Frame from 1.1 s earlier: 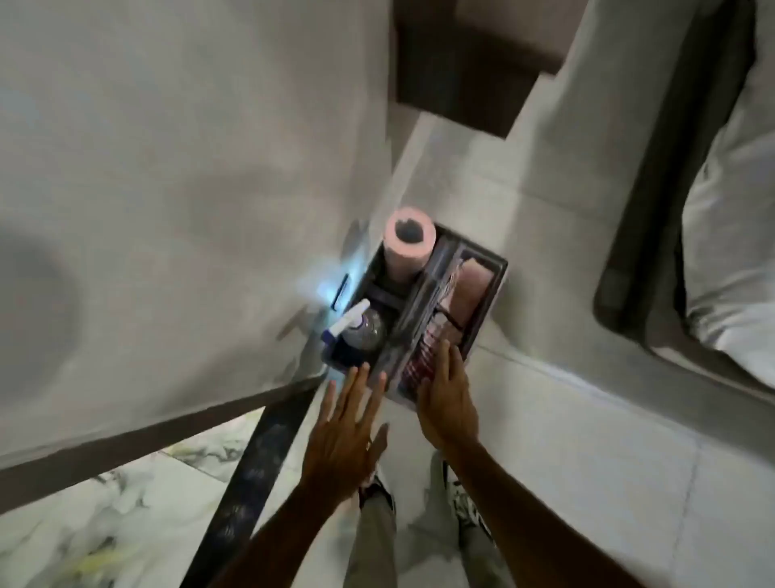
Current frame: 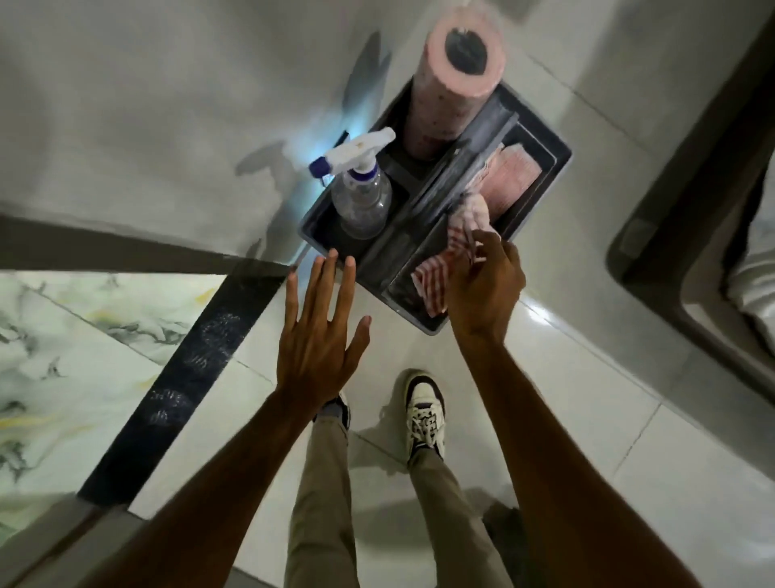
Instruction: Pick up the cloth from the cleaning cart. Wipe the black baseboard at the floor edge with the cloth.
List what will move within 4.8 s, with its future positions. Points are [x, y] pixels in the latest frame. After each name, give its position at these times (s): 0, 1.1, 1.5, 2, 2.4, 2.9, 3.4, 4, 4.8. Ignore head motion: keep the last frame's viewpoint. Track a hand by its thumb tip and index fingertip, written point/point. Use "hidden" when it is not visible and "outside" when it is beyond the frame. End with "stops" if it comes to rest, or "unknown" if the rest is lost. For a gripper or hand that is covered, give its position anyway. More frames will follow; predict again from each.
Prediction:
red and white checkered cloth: [454, 251] [220, 348] [223, 302] [210, 309] [229, 312] [201, 337] [191, 347] [166, 381] [177, 405]
left hand: [367, 314]/[344, 261] [233, 417]/[210, 401] [246, 398]/[224, 384] [246, 397]/[224, 384] [242, 398]/[218, 387] [236, 416]/[212, 408] [236, 414]/[211, 408] [231, 423]/[205, 419] [216, 453]/[191, 458]
right hand: [459, 245]/[474, 234] [215, 348]/[219, 332] [230, 320]/[214, 304] [211, 326]/[208, 302] [233, 331]/[230, 309] [207, 356]/[198, 333] [198, 361]/[184, 340] [177, 396]/[160, 378] [194, 417]/[174, 403]

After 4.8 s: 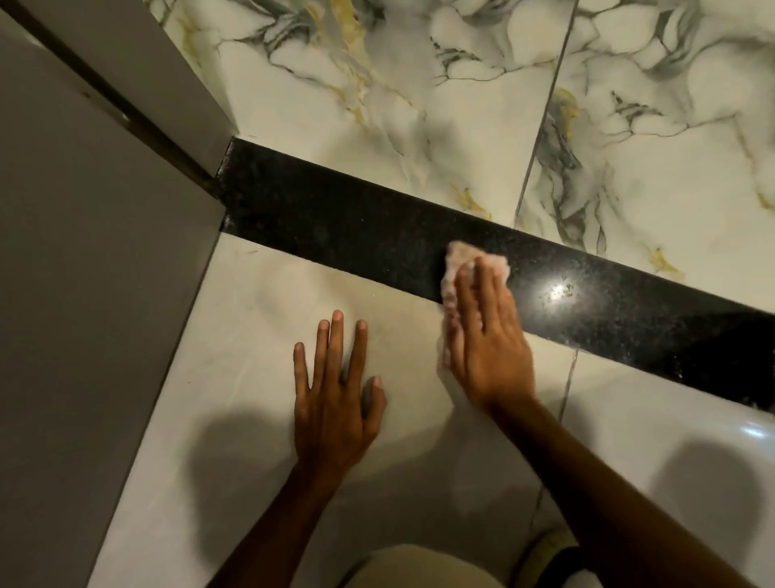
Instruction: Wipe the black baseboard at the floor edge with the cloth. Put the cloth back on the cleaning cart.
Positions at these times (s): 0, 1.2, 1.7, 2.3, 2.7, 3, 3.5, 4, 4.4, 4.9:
red and white checkered cloth: [470, 276] [328, 180] [270, 167] [445, 273] [593, 286] [739, 327] [717, 283] outside hidden hidden
left hand: [373, 373]/[352, 324] [304, 337]/[272, 297] [298, 337]/[267, 302] [394, 377]/[382, 324] [503, 399]/[506, 343] [540, 402]/[546, 347] [550, 397]/[556, 346] unknown
right hand: [456, 318]/[471, 272] [318, 222]/[324, 163] [273, 211]/[270, 153] [438, 322]/[444, 271] [567, 324]/[592, 285] [696, 339]/[743, 324] [666, 308]/[723, 278] outside unknown

